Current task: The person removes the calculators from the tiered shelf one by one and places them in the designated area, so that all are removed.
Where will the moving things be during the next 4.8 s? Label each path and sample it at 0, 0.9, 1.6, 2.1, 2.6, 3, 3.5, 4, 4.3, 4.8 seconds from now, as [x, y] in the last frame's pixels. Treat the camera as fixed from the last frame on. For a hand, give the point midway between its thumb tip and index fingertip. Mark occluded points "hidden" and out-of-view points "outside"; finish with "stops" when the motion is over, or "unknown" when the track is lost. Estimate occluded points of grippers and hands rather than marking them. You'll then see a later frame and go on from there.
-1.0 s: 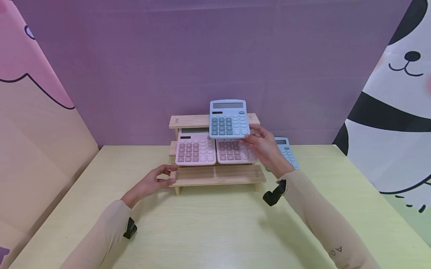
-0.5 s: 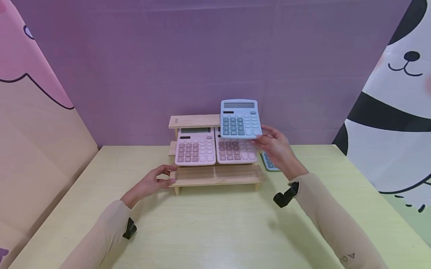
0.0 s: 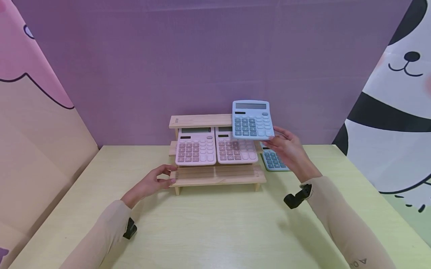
light blue calculator: [253, 120] [275, 122] [285, 126] [290, 134] [297, 142] [304, 146] [310, 149] [313, 152] [317, 153] [316, 155]
right hand: [276, 132] [298, 134] [308, 137] [313, 144] [319, 151] [324, 154] [328, 157] [332, 159] [336, 160] [338, 163]

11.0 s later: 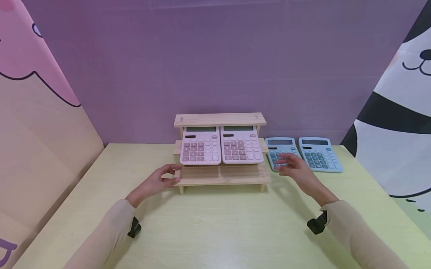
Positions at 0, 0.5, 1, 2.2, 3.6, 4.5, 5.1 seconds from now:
pink calculator: [241, 144] [241, 144] [241, 144] [241, 145] [243, 149] [252, 148] [264, 149]
right hand: [283, 160] [272, 159] [266, 156] [266, 154] [270, 158] [278, 160] [289, 161]

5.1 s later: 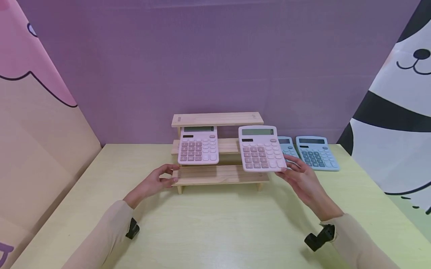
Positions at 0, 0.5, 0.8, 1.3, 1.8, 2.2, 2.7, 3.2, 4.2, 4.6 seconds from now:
pink calculator: [261, 149] [271, 150] [278, 150] [290, 150] [295, 156] [296, 165] [294, 174] [293, 178] stops
right hand: [287, 160] [297, 162] [304, 162] [316, 163] [322, 168] [323, 175] [320, 183] [318, 186] stops

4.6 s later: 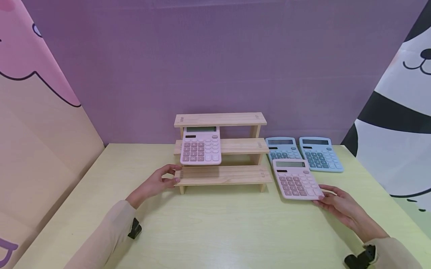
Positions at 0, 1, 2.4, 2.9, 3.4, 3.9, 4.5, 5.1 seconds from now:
right hand: [320, 190] [323, 191] [326, 186] [311, 176] [291, 173] [274, 168] [252, 169] [236, 164]

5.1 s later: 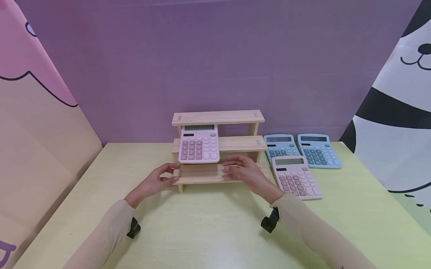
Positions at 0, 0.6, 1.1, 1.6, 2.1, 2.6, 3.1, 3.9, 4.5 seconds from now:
pink calculator: [199, 144] [199, 144] [199, 144] [199, 144] [200, 146] [202, 147] [203, 148] [208, 148] [221, 147]
right hand: [235, 162] [227, 155] [226, 154] [226, 154] [227, 154] [229, 156] [231, 157] [237, 157] [250, 157]

